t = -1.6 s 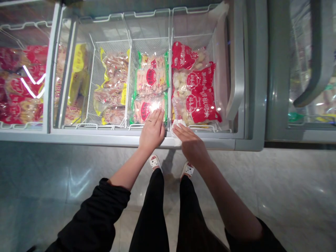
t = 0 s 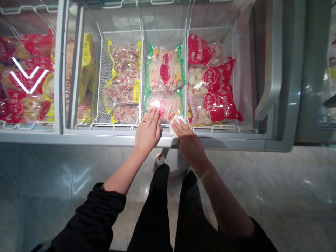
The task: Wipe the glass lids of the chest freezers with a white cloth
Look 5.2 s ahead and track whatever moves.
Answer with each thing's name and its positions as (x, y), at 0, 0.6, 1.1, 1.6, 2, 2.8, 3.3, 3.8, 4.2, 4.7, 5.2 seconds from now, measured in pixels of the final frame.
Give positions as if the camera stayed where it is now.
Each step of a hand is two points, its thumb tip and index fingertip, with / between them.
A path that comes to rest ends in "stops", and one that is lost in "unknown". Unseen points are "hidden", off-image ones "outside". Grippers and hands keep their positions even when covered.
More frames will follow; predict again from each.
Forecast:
white cloth: (177, 125) (171, 128) (170, 127) (163, 125) (162, 123) (153, 125) (155, 125) (144, 123) (150, 122) stops
left hand: (156, 124)/(160, 109) (155, 124)/(160, 109) (153, 124)/(158, 108) (150, 122)/(152, 106) (138, 122)/(139, 107) (133, 124)/(136, 111) (135, 124)/(138, 110) (134, 122)/(136, 109) (133, 122)/(136, 110) stops
right hand: (182, 136)/(170, 125) (176, 138)/(164, 128) (165, 141)/(163, 126) (160, 137)/(158, 123) (161, 132)/(155, 119) (153, 135)/(146, 123) (154, 135)/(148, 123) (142, 135)/(138, 123) (146, 133)/(145, 120) (146, 130)/(144, 118) (147, 130)/(146, 118)

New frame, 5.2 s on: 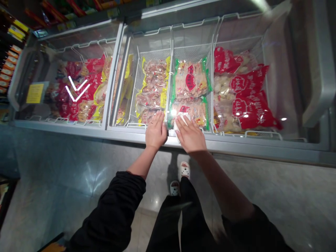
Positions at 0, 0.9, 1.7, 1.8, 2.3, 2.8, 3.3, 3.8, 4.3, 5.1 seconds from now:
white cloth: (182, 122) (176, 125) (169, 122) (165, 121) (165, 120) (163, 121) (161, 123) (158, 125) (167, 123) (165, 118)
left hand: (163, 123)/(165, 112) (150, 122)/(155, 111) (148, 122)/(151, 110) (148, 122)/(151, 109) (148, 122)/(151, 109) (145, 121)/(146, 108) (142, 120)/(141, 104) (144, 121)/(145, 107) (145, 122)/(149, 111) (145, 123)/(149, 111)
right hand: (177, 130)/(175, 119) (174, 135)/(170, 126) (165, 128)/(163, 118) (159, 128)/(158, 118) (160, 126)/(159, 115) (162, 127)/(158, 117) (159, 130)/(155, 121) (156, 132)/(152, 124) (166, 131)/(161, 121) (160, 125)/(158, 115)

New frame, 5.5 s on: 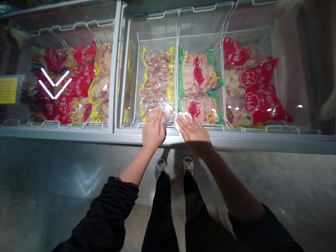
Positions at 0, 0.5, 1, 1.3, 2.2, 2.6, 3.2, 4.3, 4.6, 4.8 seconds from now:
white cloth: (184, 122) (180, 121) (177, 124) (161, 122) (153, 118) (149, 126) (144, 121) (145, 127) (140, 124) (146, 125)
left hand: (160, 123)/(163, 109) (159, 122)/(163, 108) (148, 119)/(152, 105) (135, 121)/(137, 107) (137, 123)/(139, 110) (135, 122)/(137, 109) (118, 121)/(122, 109) (155, 138)/(154, 123) (145, 133)/(150, 121) (148, 133)/(155, 123)
right hand: (181, 129)/(175, 119) (179, 129)/(171, 119) (177, 133)/(170, 123) (159, 132)/(154, 122) (151, 126)/(148, 116) (147, 141)/(141, 126) (148, 117)/(149, 114) (161, 124)/(154, 111) (167, 124)/(159, 108) (169, 123)/(161, 108)

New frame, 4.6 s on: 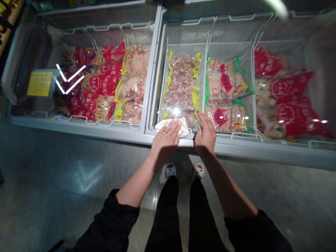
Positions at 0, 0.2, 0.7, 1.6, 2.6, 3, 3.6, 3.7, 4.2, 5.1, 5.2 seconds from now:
white cloth: (172, 127) (178, 128) (177, 131) (161, 123) (156, 120) (159, 119) (158, 115) (157, 115) (160, 112) (161, 114) (160, 105)
left hand: (178, 136)/(182, 124) (181, 137)/(187, 126) (181, 139)/(188, 129) (166, 130)/(170, 117) (160, 128)/(162, 116) (163, 129)/(163, 115) (163, 124)/(161, 112) (162, 126)/(160, 113) (164, 122)/(166, 109) (164, 123)/(168, 110) (164, 115)/(167, 103)
right hand: (202, 128)/(196, 112) (205, 128)/(198, 112) (197, 128)/(194, 109) (189, 129)/(181, 113) (184, 130)/(178, 116) (184, 131)/(178, 115) (185, 131)/(178, 114) (185, 131)/(180, 113) (185, 132)/(180, 115) stops

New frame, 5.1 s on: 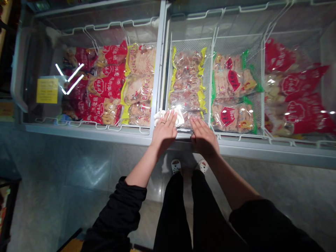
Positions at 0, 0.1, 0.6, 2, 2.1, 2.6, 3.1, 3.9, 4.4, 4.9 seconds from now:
white cloth: (169, 118) (168, 109) (178, 111) (181, 119) (190, 120) (187, 121) (190, 114) (200, 114) (206, 111) (206, 117)
left hand: (172, 127)/(176, 114) (172, 120)/(174, 106) (182, 121)/(187, 108) (189, 127)/(189, 113) (196, 130)/(197, 115) (193, 131)/(195, 116) (198, 124)/(199, 109) (206, 123)/(210, 108) (210, 122)/(217, 109) (208, 125)/(215, 113)
right hand: (193, 134)/(189, 119) (194, 134)/(189, 120) (198, 131)/(200, 114) (211, 129)/(214, 113) (211, 129)/(213, 113) (213, 130)/(211, 115) (215, 128)/(214, 114) (220, 127)/(220, 112) (222, 126)/(223, 111) (223, 126)/(223, 110)

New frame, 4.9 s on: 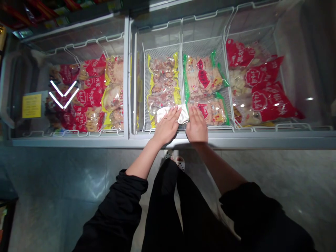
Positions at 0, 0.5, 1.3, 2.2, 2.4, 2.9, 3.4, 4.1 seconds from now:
white cloth: (173, 114) (177, 114) (184, 118) (190, 118) (184, 112) (183, 114) (182, 114) (188, 112)
left hand: (174, 122)/(181, 110) (164, 123)/(165, 108) (169, 125)/(170, 109) (168, 125)/(170, 110) stops
right hand: (190, 122)/(189, 107) (173, 123)/(169, 111) (181, 125)/(177, 113) (190, 124)/(186, 111) (183, 120)/(176, 108) (181, 122)/(174, 110) (180, 122)/(173, 112) (189, 120)/(183, 106)

